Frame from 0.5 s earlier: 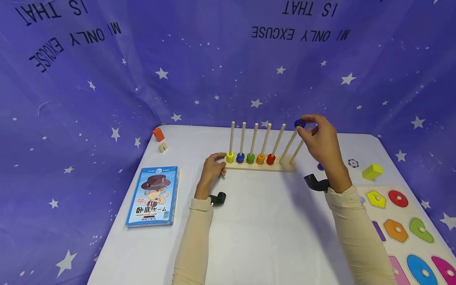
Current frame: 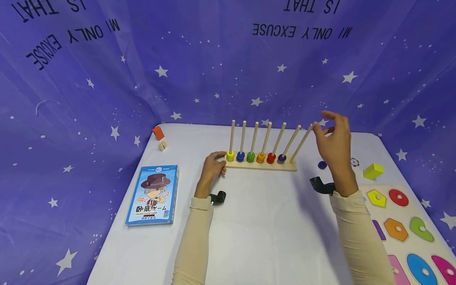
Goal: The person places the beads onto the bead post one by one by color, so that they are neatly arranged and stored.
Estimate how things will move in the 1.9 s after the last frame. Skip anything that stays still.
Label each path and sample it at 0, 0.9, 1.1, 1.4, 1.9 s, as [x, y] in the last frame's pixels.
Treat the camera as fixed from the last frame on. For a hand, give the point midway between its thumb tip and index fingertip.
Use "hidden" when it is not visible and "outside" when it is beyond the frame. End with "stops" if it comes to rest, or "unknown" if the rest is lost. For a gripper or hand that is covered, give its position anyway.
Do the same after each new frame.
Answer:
dark purple bead: [322, 165] [323, 168] [324, 157] [327, 130] [302, 124]
right hand: [319, 118] [322, 167] [325, 156] [326, 130] [302, 124]

